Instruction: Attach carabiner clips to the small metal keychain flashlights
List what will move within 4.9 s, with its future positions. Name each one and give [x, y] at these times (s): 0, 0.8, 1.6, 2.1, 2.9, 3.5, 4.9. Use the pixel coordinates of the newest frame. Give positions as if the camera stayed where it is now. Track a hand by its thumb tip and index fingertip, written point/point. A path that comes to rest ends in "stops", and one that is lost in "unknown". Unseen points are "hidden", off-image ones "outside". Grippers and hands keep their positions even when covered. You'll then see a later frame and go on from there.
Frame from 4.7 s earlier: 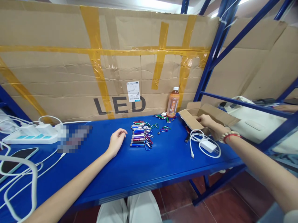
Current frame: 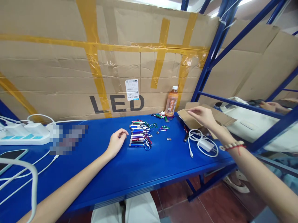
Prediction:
purple metal flashlight body: hidden hidden hidden hidden [137, 139] [135, 134] [138, 137]
left hand: [126, 134]/[128, 135] [126, 134]/[128, 135] [126, 135]/[127, 136] [127, 134]/[128, 136] [139, 144]/[136, 144] [134, 138]/[135, 131] [137, 141]/[140, 136]
right hand: [188, 113]/[188, 114] [187, 142]/[181, 136] [171, 127]/[171, 126] [165, 122]/[165, 121] [138, 142]/[136, 138] [150, 132]/[148, 131] [142, 138]/[139, 133]

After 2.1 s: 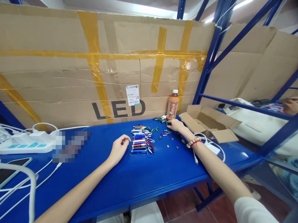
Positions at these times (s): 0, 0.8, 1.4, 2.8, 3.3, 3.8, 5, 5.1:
purple metal flashlight body: hidden [139, 145] [136, 139] [139, 143] [137, 143] [136, 142] [139, 146] [139, 147]
silver button battery: [168, 146] [168, 146] [168, 146] [168, 146] [168, 146] hidden [141, 144] hidden
left hand: [128, 140]/[130, 142] [141, 150]/[138, 150] [136, 144]/[136, 137] [139, 147]/[142, 142] [136, 145]/[138, 141] [135, 145]/[138, 138] [140, 149]/[142, 143] [140, 149]/[142, 143]
right hand: [167, 126]/[167, 125] [140, 148]/[137, 144] [151, 137]/[150, 136] [143, 144]/[141, 138] [158, 142]/[158, 140] [164, 146]/[164, 145] [142, 146]/[143, 144] [142, 147]/[142, 145]

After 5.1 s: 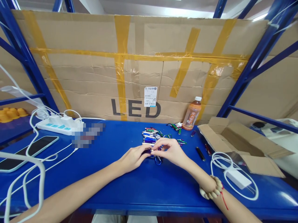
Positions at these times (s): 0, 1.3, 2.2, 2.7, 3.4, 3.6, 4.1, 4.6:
purple metal flashlight body: [149, 151] [147, 147] [147, 144] [146, 145] [147, 147] [149, 149] stops
silver button battery: hidden hidden hidden hidden [166, 142] [159, 142] [154, 145] hidden
left hand: [149, 154]/[153, 148] [148, 150]/[150, 146] [145, 146]/[148, 143] [146, 146]/[149, 144] [147, 149]/[151, 146] [148, 150]/[152, 147] [147, 149]/[153, 146] [148, 152]/[154, 146]
right hand: [152, 152]/[153, 150] [178, 152]/[174, 151] [151, 151]/[144, 144] [168, 131]/[165, 127] [167, 143]/[167, 142] [158, 144]/[157, 141] [154, 147]/[153, 144] [153, 151]/[154, 151]

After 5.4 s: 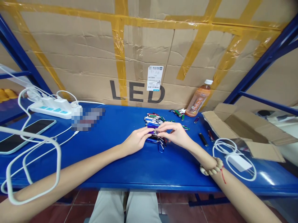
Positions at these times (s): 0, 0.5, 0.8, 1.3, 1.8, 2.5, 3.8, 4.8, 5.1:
purple metal flashlight body: [152, 132] [152, 134] [152, 134] [153, 132] [151, 131] [152, 136] [142, 129] [146, 129] [149, 132]
left hand: [151, 134]/[157, 132] [150, 135]/[153, 135] [150, 135]/[152, 135] [150, 133]/[156, 129] [151, 132]/[155, 130] [150, 137]/[153, 139] [149, 128]/[150, 124] [147, 129]/[151, 128] [150, 133]/[152, 133]
right hand: [157, 135]/[155, 132] [155, 135]/[157, 137] [154, 134]/[157, 138] [154, 130]/[158, 136] [156, 134]/[155, 133] [152, 135]/[158, 139] [149, 147]/[146, 141] [163, 122]/[162, 119] [159, 129]/[158, 126]

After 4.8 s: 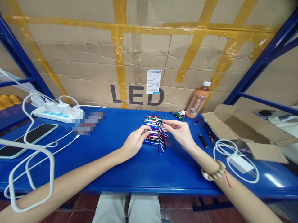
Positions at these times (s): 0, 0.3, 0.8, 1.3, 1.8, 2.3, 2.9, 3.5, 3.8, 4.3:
purple metal flashlight body: [146, 131] [149, 134] [151, 140] [152, 141] [152, 140] [150, 142] [150, 139] [150, 137] stops
left hand: [147, 132]/[151, 131] [150, 135]/[152, 136] [153, 141]/[155, 140] [151, 142]/[156, 142] [151, 140]/[157, 144] [150, 142]/[156, 143] [149, 139]/[153, 140] [151, 138]/[156, 137] [151, 138]/[154, 135] [152, 137]/[155, 135]
right hand: [162, 125]/[161, 121] [158, 131]/[157, 129] [153, 140]/[156, 139] [151, 145]/[153, 135] [154, 143]/[155, 144] [151, 145]/[159, 147] [150, 140]/[157, 142] [149, 142]/[157, 145] [151, 139]/[155, 143] [157, 130]/[157, 134]

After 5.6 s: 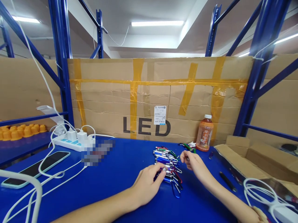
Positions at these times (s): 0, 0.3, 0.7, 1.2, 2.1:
right hand: [182, 149]/[184, 162] [185, 150]/[175, 152] [178, 151]/[172, 151] [172, 158]/[173, 159] [170, 169]/[169, 168]

